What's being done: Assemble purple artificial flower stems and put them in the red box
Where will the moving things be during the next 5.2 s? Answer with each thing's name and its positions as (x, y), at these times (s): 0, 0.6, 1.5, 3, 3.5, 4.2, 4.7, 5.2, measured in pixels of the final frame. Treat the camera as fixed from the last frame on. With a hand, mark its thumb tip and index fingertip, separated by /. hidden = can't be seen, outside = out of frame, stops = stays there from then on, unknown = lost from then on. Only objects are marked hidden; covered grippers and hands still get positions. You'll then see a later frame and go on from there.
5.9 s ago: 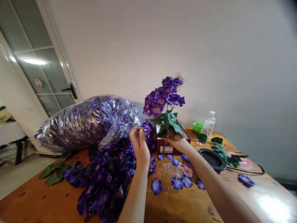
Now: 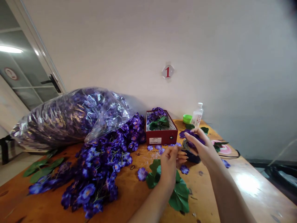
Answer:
green leafy stem: (173, 188) (172, 190) (150, 149) (147, 150) stops
purple flower sprig: (191, 139) (201, 136) (202, 132) (193, 133) (193, 133) (192, 134) (189, 133) (188, 135)
left hand: (178, 145)/(180, 149) (176, 166)/(176, 165) (169, 144)/(171, 145) (168, 142)/(169, 144) (167, 142)/(168, 143) (168, 142)/(168, 143) (166, 144)/(168, 145) (165, 143)/(166, 143)
right hand: (188, 132)/(192, 135) (194, 136)/(194, 138) (199, 125)/(197, 130) (191, 125)/(191, 128) (191, 125)/(191, 128) (191, 125)/(190, 128) (187, 126)/(186, 129) (177, 139)/(183, 135)

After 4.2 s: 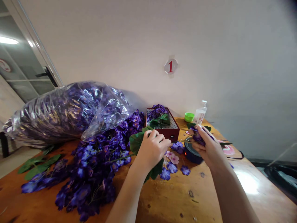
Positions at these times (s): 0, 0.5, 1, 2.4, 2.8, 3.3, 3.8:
green leafy stem: (146, 154) (147, 153) (145, 155) (160, 189) (160, 189) (160, 189) (162, 191)
purple flower sprig: (198, 136) (194, 134) (192, 136) (175, 151) stops
purple flower sprig: hidden hidden hidden hidden (175, 140) (192, 137) (198, 137)
left hand: (170, 143)/(170, 144) (168, 145)/(170, 146) (167, 144)/(168, 144) (124, 151)/(125, 151) (159, 132)/(157, 143) (179, 143)/(173, 155) (167, 164)/(162, 163)
right hand: (197, 126)/(195, 129) (192, 127)/(190, 130) (179, 140)/(187, 136) (179, 140)/(178, 136) (167, 160)/(165, 149) (184, 133)/(183, 133) (192, 135)/(195, 139)

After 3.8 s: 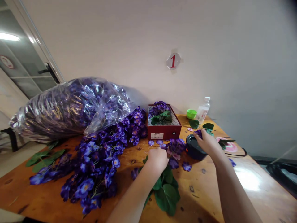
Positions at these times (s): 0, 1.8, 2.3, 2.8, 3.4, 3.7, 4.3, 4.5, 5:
green leafy stem: (163, 186) (163, 156) (154, 161) (152, 161) (150, 160) (150, 160) (150, 160) (152, 162) (161, 164)
purple flower sprig: (175, 147) (175, 119) (195, 137) (190, 153) (189, 152) (189, 152) (189, 152) (189, 156) hidden
purple flower sprig: (200, 134) (218, 127) (230, 127) (197, 131) (195, 131) (194, 132) (191, 136) (193, 136) (194, 137)
left hand: (169, 160)/(164, 159) (162, 136)/(162, 136) (168, 139)/(166, 140) (172, 145)/(168, 146) (172, 145)/(167, 145) (172, 145)/(167, 146) (171, 146)/(167, 146) (171, 146)/(167, 147) (174, 148)/(169, 148)
right hand: (195, 132)/(198, 136) (208, 127)/(210, 130) (227, 123)/(230, 126) (193, 126)/(191, 126) (194, 129)/(190, 122) (192, 129)/(189, 122) (180, 142)/(184, 133) (179, 141)/(185, 134) (181, 139)/(187, 134)

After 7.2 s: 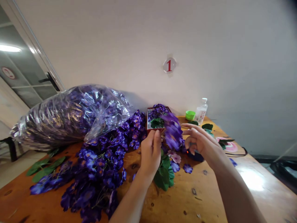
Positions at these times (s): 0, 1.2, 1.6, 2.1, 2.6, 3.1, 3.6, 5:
green leafy stem: (164, 171) (160, 163) (160, 165) (166, 159) (161, 141) (158, 139) (156, 144) (153, 158)
purple flower sprig: (172, 131) (202, 135) (208, 133) (188, 142) (172, 150) (172, 159) hidden (196, 130)
left hand: (160, 133)/(160, 145) (179, 149)/(175, 153) (170, 153)/(170, 154) (159, 132)/(159, 137) (156, 133)/(153, 129) (152, 132)/(155, 130) (152, 135)/(155, 134) (167, 150)/(166, 155)
right hand: (187, 133)/(178, 128) (192, 129)/(197, 130) (197, 129)/(202, 127) (172, 165)/(164, 162) (164, 152)/(162, 150) (167, 165)/(163, 162) (195, 133)/(194, 137) (199, 124)/(193, 129)

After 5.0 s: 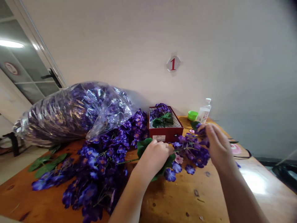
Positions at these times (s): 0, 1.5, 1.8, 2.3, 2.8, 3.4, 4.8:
green leafy stem: (156, 158) (155, 160) (155, 161) (155, 161) (155, 178) stops
purple flower sprig: (202, 131) (194, 141) (195, 143) (190, 141) (173, 145) hidden hidden
purple flower sprig: hidden hidden hidden hidden hidden (161, 137) (206, 144)
left hand: (170, 151)/(170, 155) (171, 150)/(168, 153) (170, 150)/(167, 154) (170, 150)/(168, 153) (128, 143)/(125, 138) (156, 132)/(153, 139) (183, 145)/(176, 170)
right hand: (206, 125)/(199, 130) (185, 143)/(186, 137) (185, 147)/(187, 138) (180, 143)/(182, 137) (170, 146)/(173, 131) (172, 148)/(170, 129) (191, 143)/(189, 130)

